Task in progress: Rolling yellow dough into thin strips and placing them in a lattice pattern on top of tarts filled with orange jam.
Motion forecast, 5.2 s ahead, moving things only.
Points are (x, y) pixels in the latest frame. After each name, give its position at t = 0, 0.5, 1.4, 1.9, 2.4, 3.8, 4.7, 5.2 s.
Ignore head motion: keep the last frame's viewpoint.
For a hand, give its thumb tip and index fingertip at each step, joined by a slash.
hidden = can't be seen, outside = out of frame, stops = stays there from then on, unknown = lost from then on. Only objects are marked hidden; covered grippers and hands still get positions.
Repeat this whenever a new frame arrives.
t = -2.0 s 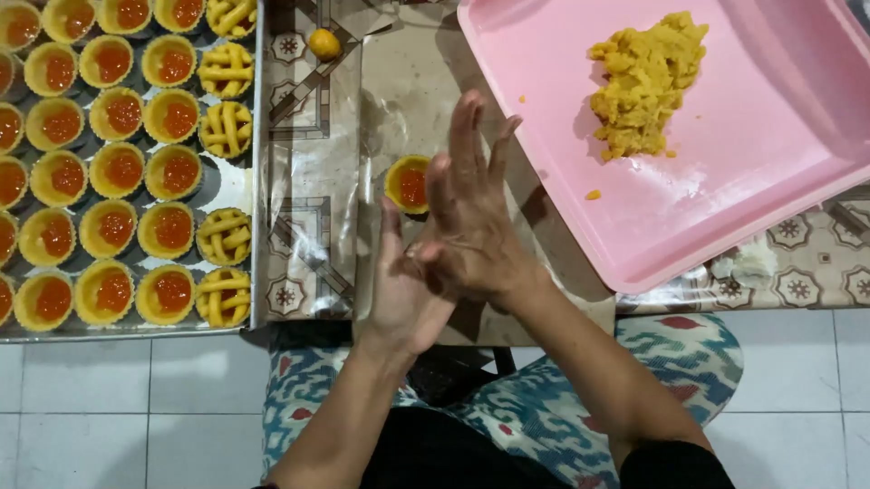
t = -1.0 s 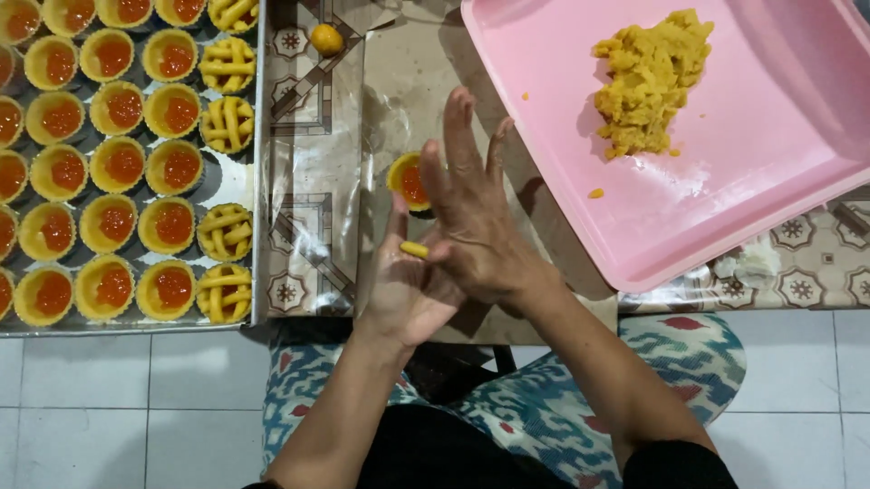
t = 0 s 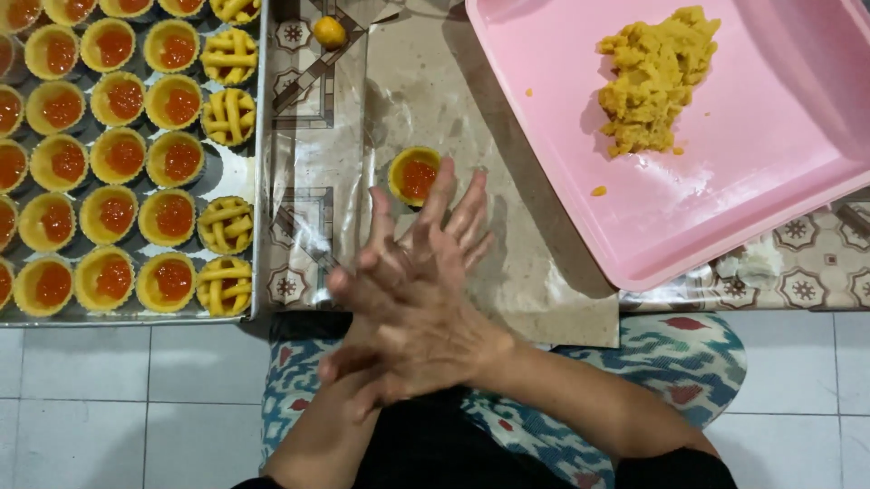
yellow dough strip: hidden hidden (401, 280) (440, 262) hidden (403, 265) hidden hidden
left hand: (366, 195)/(450, 159) (361, 196)/(450, 160) (390, 322)/(394, 178) (382, 185)/(463, 175) (372, 246)/(406, 188) (418, 241)/(415, 174) (416, 273)/(462, 192) (377, 203)/(461, 165)
right hand: (345, 414)/(329, 292) (359, 427)/(308, 358) (387, 337)/(370, 246) (517, 229)/(499, 92) (311, 373)/(303, 307) (358, 332)/(337, 264) (358, 390)/(333, 300) (386, 415)/(347, 336)

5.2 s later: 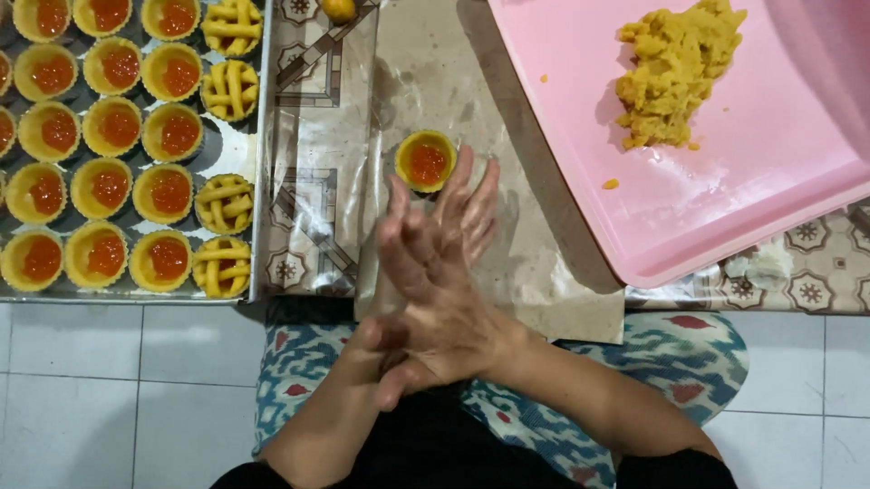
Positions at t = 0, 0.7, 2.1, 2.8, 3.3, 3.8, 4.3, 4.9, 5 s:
yellow dough strip: hidden hidden (419, 220) (445, 207) (480, 234) (458, 237) (441, 241) hidden hidden
left hand: (381, 186)/(470, 149) (436, 286)/(433, 154) (387, 180)/(453, 135) (421, 184)/(449, 145) (466, 225)/(525, 179) (408, 203)/(506, 202) (436, 223)/(444, 183) (393, 230)/(498, 185) (414, 274)/(488, 190)
right hand: (388, 405)/(350, 323) (405, 316)/(391, 211) (436, 242)/(442, 221) (480, 188)/(454, 186) (550, 193)/(580, 62) (471, 218)/(502, 110) (447, 280)/(436, 168) (368, 373)/(341, 294) (397, 329)/(390, 232)

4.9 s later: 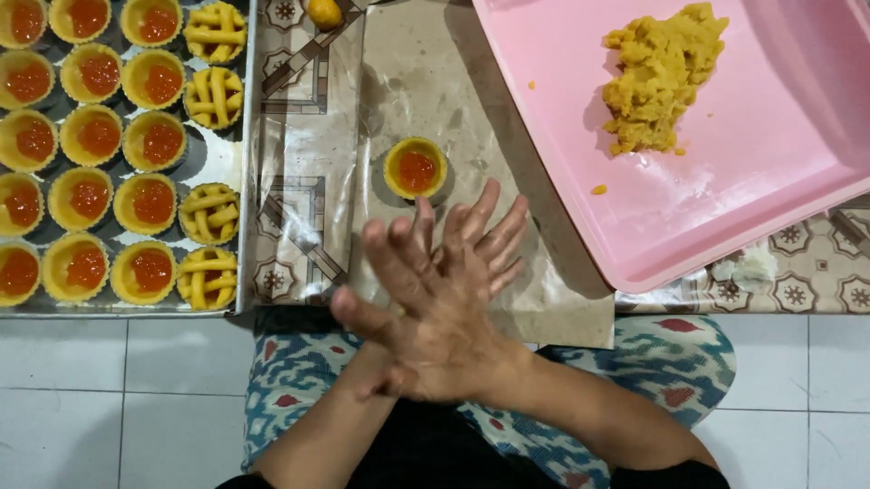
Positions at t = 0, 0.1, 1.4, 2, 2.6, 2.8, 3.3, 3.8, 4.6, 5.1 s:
yellow dough strip: hidden hidden hidden (474, 286) (483, 312) (486, 321) (471, 293) (456, 268) hidden hidden
left hand: (383, 231)/(489, 185) (406, 277)/(480, 190) (391, 339)/(386, 251) (427, 198)/(521, 188) (420, 227)/(491, 187) (388, 206)/(468, 169) (388, 377)/(376, 282) (406, 183)/(494, 164) (468, 272)/(438, 179) (414, 223)/(472, 179)
right hand: (360, 378)/(331, 298) (389, 333)/(381, 234) (415, 304)/(408, 216) (523, 216)/(542, 103) (472, 305)/(493, 190) (375, 424)/(333, 349) (399, 350)/(392, 233) (521, 234)/(534, 105) (449, 267)/(474, 142) (415, 346)/(399, 257)

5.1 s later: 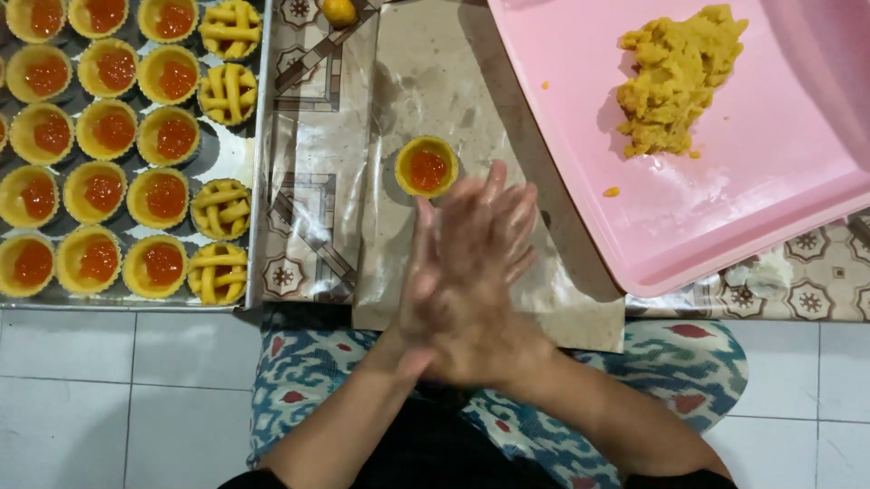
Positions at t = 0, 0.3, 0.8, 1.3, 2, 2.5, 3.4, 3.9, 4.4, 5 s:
yellow dough strip: hidden hidden (428, 245) (438, 234) (440, 193) (441, 190) (437, 192) stops
jam-filled tart shell: (427, 167) (427, 167) (427, 167) (427, 167) (427, 167) (429, 176) (427, 198) stops
left hand: (419, 224)/(478, 180) (417, 210)/(500, 183) (368, 184)/(453, 147) (426, 233)/(457, 198) (421, 188)/(426, 182) (423, 188)/(427, 186) (409, 195)/(414, 188) (402, 182)/(409, 181) (405, 189)/(410, 187) (406, 192)/(410, 187)
right hand: (420, 348)/(405, 258) (451, 273)/(471, 177) (454, 260)/(463, 222) (450, 248)/(444, 240) (441, 212)/(447, 190) (442, 201)/(444, 184) (459, 200)/(460, 186) (460, 198)/(461, 187) (463, 204)/(465, 192) (467, 188)/(463, 191)

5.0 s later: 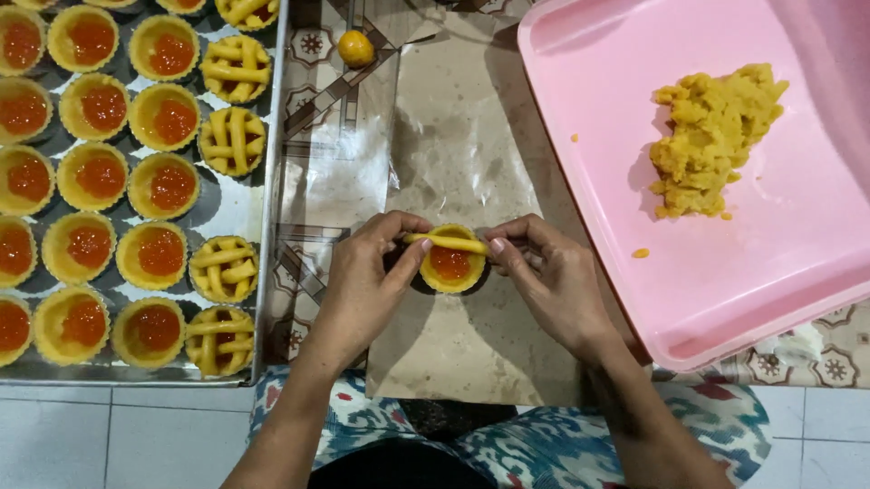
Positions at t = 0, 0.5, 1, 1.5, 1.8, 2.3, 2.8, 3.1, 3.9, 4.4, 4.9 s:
left hand: (427, 246)/(429, 237) (431, 243)/(433, 235) (428, 247)/(430, 234) (424, 247)/(428, 233) (423, 241)/(423, 226) (415, 228)/(415, 227) (407, 216)/(416, 231) (412, 221)/(414, 231) (419, 224)/(411, 229) (418, 225)/(411, 231) (409, 211)/(405, 222)
right hand: (494, 241)/(487, 240) (486, 249)/(487, 238) (489, 253)/(488, 234) (491, 251)/(490, 234) (489, 249)/(488, 237) (511, 220)/(491, 219) (502, 228)/(487, 222) (504, 227)/(486, 224) (458, 295)/(471, 220) (454, 291)/(465, 227) (453, 289)/(467, 217)

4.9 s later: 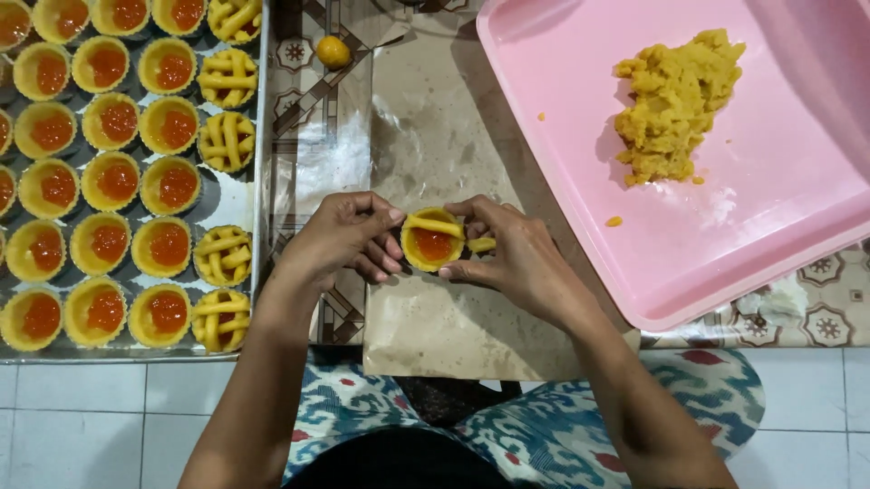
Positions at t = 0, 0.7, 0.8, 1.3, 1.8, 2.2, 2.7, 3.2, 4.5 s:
small piece of yellow dough: (481, 244) (494, 243) (501, 237) (547, 186) (687, 164) (694, 165) (702, 166) (708, 166) (538, 339)
left hand: (398, 211)/(397, 223) (475, 223)/(487, 242) (484, 222)/(497, 235) (519, 213)/(523, 161) (519, 311)/(529, 281) (484, 304)/(495, 279) (472, 294)/(485, 282) (479, 296)/(494, 283) (478, 274)/(563, 236)
right hand: (436, 276)/(448, 212) (461, 265)/(468, 212) (479, 241)/(481, 199) (596, 154)/(558, 129) (682, 157)/(697, 135) (602, 229)/(602, 194) (714, 181)/(718, 164) (691, 162)/(703, 154) (601, 272)/(620, 156)

